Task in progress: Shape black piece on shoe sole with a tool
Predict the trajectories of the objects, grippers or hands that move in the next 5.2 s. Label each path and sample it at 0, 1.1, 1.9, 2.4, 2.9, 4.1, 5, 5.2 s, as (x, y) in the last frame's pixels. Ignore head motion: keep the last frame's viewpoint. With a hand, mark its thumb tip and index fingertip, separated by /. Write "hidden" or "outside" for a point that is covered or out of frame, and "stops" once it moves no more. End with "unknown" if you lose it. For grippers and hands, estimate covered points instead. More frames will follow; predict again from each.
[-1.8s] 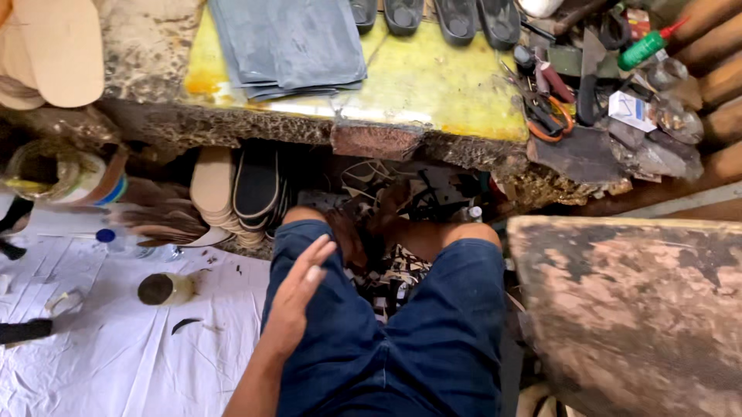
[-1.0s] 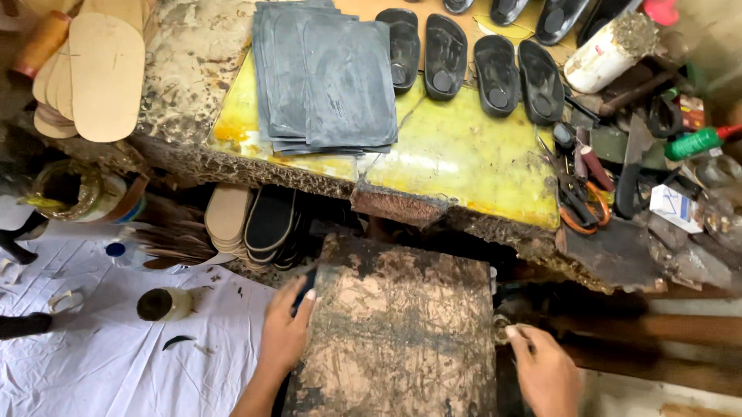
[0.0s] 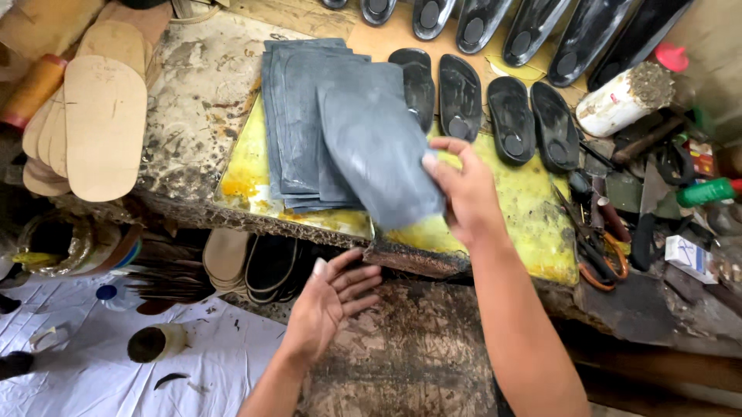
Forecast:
black leather sheet with grey backing: (380, 156) (401, 386) (402, 402) stops
black perforated shoe sole: (554, 125) (555, 117) (435, 368) (446, 336) (534, 255) (543, 264) stops
black perforated shoe sole: (511, 119) (511, 119) (511, 119) (511, 119) (511, 119) hidden (566, 133) (517, 240)
grey-backed leather sheet: (354, 87) (354, 87) (354, 87) (354, 87) (354, 87) (358, 187) (374, 159) (374, 159)
left hand: (319, 265)/(359, 254) (319, 375)/(318, 355) (395, 337)/(398, 288) (414, 324)/(413, 287) (351, 260)/(343, 231) (354, 165)/(310, 187) (364, 266)/(372, 242) (425, 273)/(415, 223)
right hand: (422, 169)/(427, 155) (540, 149)/(569, 140) (514, 367)/(472, 409) (467, 385)/(499, 345) (589, 306)/(521, 278) (426, 362)/(424, 348) (594, 136)/(581, 128) (606, 296)/(532, 276)

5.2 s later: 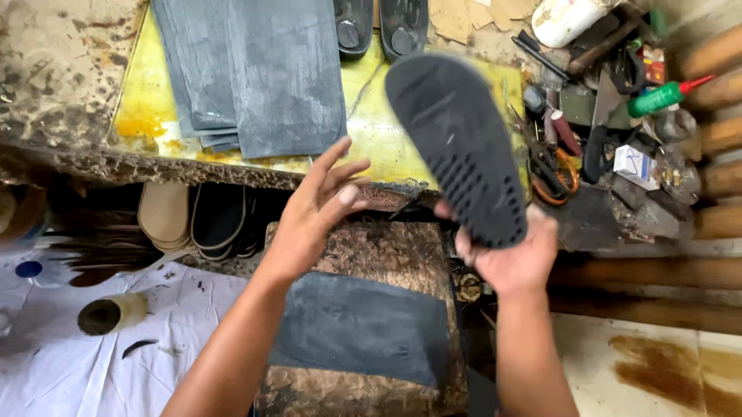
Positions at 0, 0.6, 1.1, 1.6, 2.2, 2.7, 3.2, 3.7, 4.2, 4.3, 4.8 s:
black perforated shoe sole: (458, 151) (381, 265) (460, 273) (451, 278) (451, 301) (353, 326) (355, 323) (358, 321) (373, 321) stops
left hand: (355, 191)/(348, 142) (338, 245)/(324, 212) (342, 322)/(327, 278) (309, 290)/(297, 252) (232, 325)/(204, 298) (285, 337)/(266, 304) (286, 336)/(271, 303) (283, 336)/(273, 301) (375, 357)/(388, 305) (374, 358)/(387, 308) (377, 356)/(389, 321)
right hand: (544, 195)/(473, 186) (410, 308)/(436, 245) (473, 328)/(474, 288) (472, 334)/(433, 313) (462, 364)/(475, 310) (390, 351)/(394, 302) (387, 350)/(395, 297) (390, 351)/(397, 297) (394, 351)/(407, 293) (420, 346)/(437, 280) (443, 343)/(441, 319)

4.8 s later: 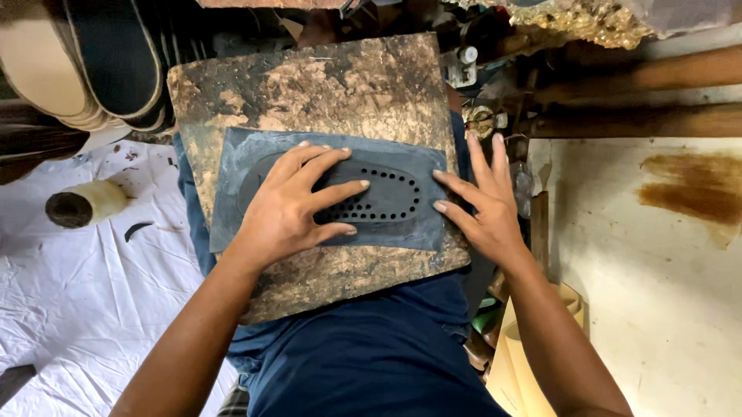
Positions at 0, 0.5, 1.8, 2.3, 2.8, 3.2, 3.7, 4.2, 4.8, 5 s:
black leather sheet with grey backing: (330, 191) (330, 191) (302, 174) (350, 189) (341, 185) (350, 170) (351, 169) (349, 160) (355, 153) (361, 151)
black perforated shoe sole: (344, 188) (339, 192) (315, 160) hidden hidden hidden hidden hidden hidden hidden
left hand: (354, 228)/(362, 186) (354, 229)/(363, 190) (260, 241)/(299, 172) (293, 228)/(293, 200) (315, 236)/(295, 208) (315, 227)/(296, 202) (325, 230)/(295, 191) (303, 164)/(292, 161) (304, 167)/(299, 161) (312, 190)/(296, 176)
right hand: (437, 201)/(434, 174) (447, 199)/(442, 174) (380, 207)/(385, 173) (427, 203)/(394, 209) (354, 219)/(366, 176) (348, 219)/(362, 171) (347, 210)/(364, 172) (337, 160)/(351, 180) (331, 151)/(347, 139) (340, 146)/(356, 138)

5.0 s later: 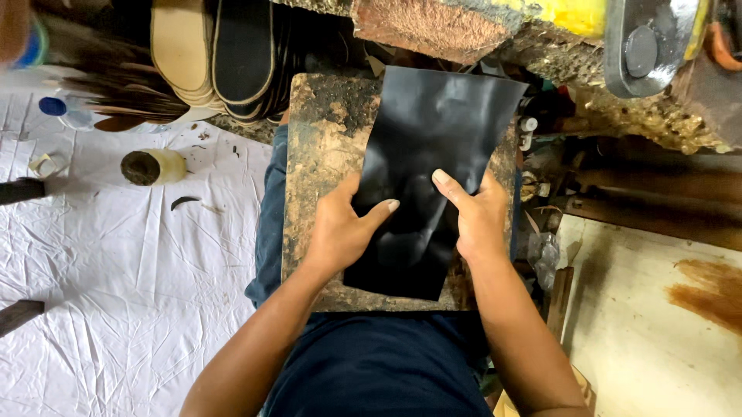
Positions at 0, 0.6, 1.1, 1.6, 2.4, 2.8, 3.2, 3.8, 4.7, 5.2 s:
black leather sheet with grey backing: (425, 182) (414, 212) (413, 199) (400, 200) (400, 198) (398, 201) (397, 200) (401, 200) (409, 200) (417, 196)
left hand: (395, 201)/(380, 186) (405, 167)/(388, 171) (422, 157)/(395, 132) (423, 147)/(388, 100) (414, 146)/(399, 117) (411, 136)/(396, 126) (398, 114)/(387, 118) (409, 132)/(395, 126) (395, 134)/(395, 113) (399, 144)/(402, 125)
right hand: (430, 170)/(444, 167) (448, 169)/(453, 190) (428, 151)/(451, 136) (414, 152)/(436, 127) (434, 91)/(442, 82) (431, 93)/(435, 87) (405, 145)/(435, 82) (412, 121)/(431, 124) (439, 135)/(456, 109) (448, 135)/(488, 79)

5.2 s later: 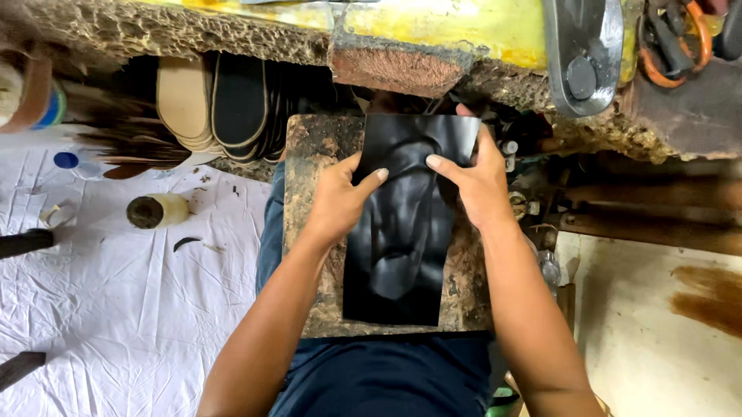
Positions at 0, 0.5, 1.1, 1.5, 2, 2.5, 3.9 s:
black leather sheet with grey backing: (403, 218) (404, 217) (404, 221) (406, 228) (361, 210) (375, 218) (394, 231)
left hand: (383, 171)/(385, 155) (387, 184)/(385, 143) (388, 227)/(379, 211) (389, 238)/(378, 223) (411, 344)/(426, 328) (399, 199)/(391, 160) (387, 191)/(367, 162)
right hand: (427, 160)/(459, 109) (430, 174)/(455, 119) (422, 215)/(452, 165) (426, 218)/(443, 176) (494, 214)/(468, 187) (465, 191)/(486, 152) (394, 193)/(410, 178)

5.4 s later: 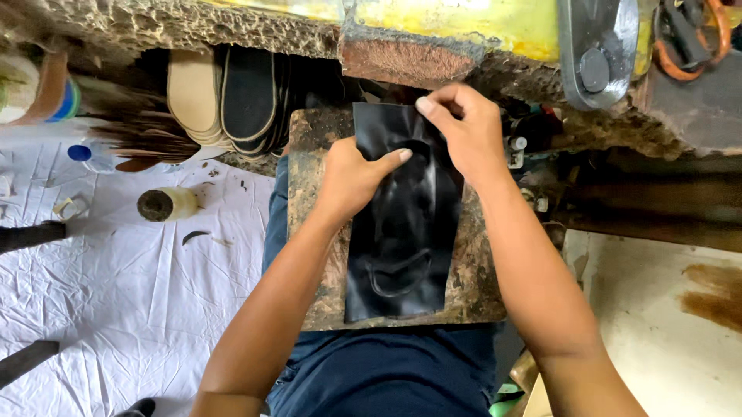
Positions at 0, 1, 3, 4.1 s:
black leather sheet with grey backing: (403, 212) (398, 227) hidden (410, 214)
left hand: (401, 155)/(388, 158) (392, 182)/(385, 175) unknown
right hand: (421, 108)/(427, 103) (397, 198)/(442, 124) unknown

